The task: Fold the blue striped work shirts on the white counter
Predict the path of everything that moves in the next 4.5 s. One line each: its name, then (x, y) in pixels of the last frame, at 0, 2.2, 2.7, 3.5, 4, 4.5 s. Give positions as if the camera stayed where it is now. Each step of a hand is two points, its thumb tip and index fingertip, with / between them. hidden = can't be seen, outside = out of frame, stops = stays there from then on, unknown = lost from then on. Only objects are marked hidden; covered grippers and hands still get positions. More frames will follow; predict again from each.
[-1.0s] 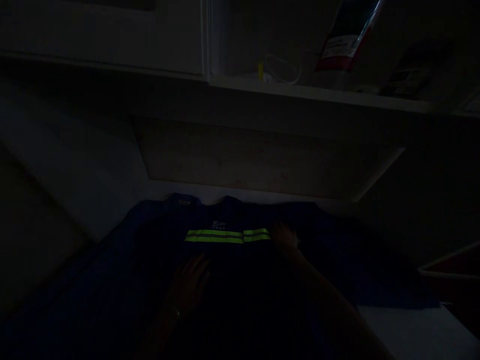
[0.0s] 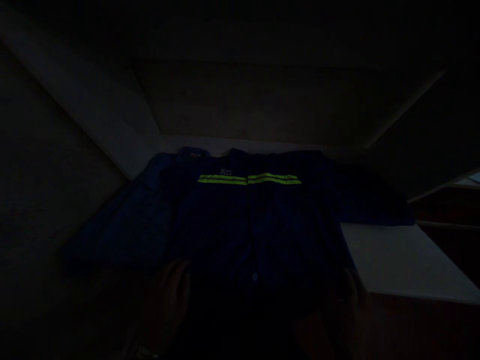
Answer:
navy work shirt with wide green stripes: (253, 245) (239, 223) (242, 226) (246, 209) (257, 207) (260, 214)
left hand: (189, 281)/(190, 267) (172, 183)/(164, 183) (175, 180)/(169, 181) (206, 161)/(206, 164) (205, 189)/(213, 185) (213, 183)/(215, 177)

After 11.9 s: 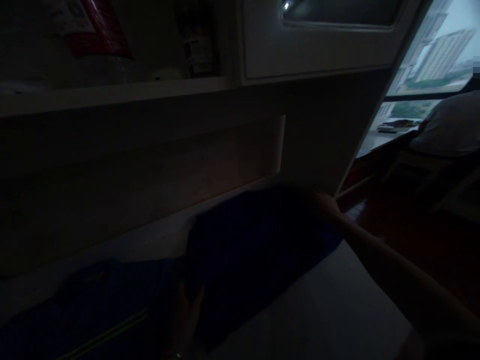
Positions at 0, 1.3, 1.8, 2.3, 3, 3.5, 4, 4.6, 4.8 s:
navy work shirt with wide green stripes: (251, 255) (281, 225) stops
blue work shirt with thin green stripes: (97, 330) outside outside outside outside outside outside outside outside
right hand: (302, 196)/(303, 190) (146, 331)/(143, 340) (158, 256)/(170, 250) (268, 252)/(271, 229) (249, 236)/(250, 224) (253, 234)/(249, 216) (273, 236)/(270, 223) (160, 326)/(159, 303) (169, 275)/(170, 258)

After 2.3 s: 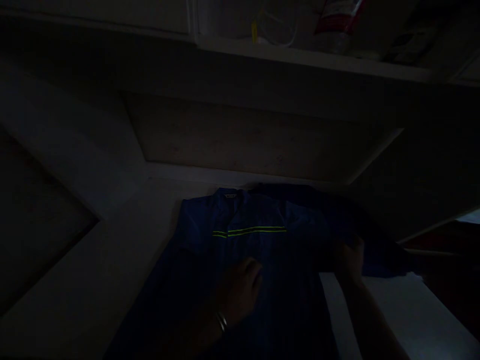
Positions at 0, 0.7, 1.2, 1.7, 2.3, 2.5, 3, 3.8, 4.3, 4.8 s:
blue work shirt with thin green stripes: (233, 290) (239, 283) (226, 286) (229, 283) (225, 272) (225, 272) (226, 265) (229, 271) (226, 279) (226, 290)
left hand: (259, 278)/(264, 269) (209, 236)/(207, 225) (170, 218)/(171, 208) (153, 219)/(152, 213) (215, 222)/(214, 212) (216, 221)/(215, 212) (215, 221)/(215, 212) (215, 220)/(215, 212) (216, 222)/(215, 212) (176, 212)/(172, 206)
right hand: (330, 232)/(338, 219) (304, 217)/(305, 210) (311, 216)/(313, 202) (327, 228)/(326, 219) (227, 231)/(225, 220) (237, 207)/(237, 198) (243, 192)/(243, 193) (240, 190)/(246, 188) (221, 254)/(220, 234) (302, 220)/(303, 212)

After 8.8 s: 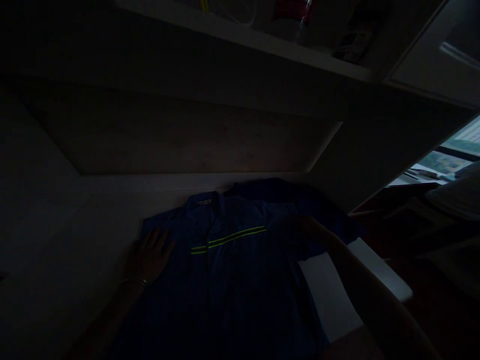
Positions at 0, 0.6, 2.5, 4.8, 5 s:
blue work shirt with thin green stripes: hidden (219, 301) hidden (193, 250) (196, 247)

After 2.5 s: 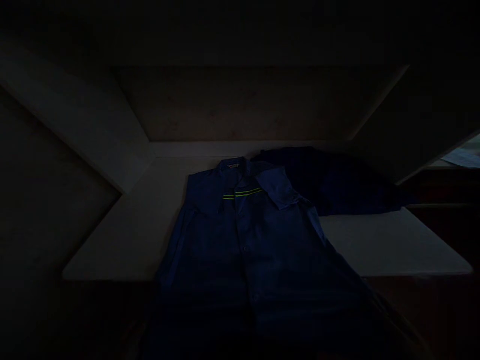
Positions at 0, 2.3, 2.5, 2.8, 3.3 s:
blue work shirt with thin green stripes: hidden (223, 195) (226, 192) (252, 169) (303, 191)

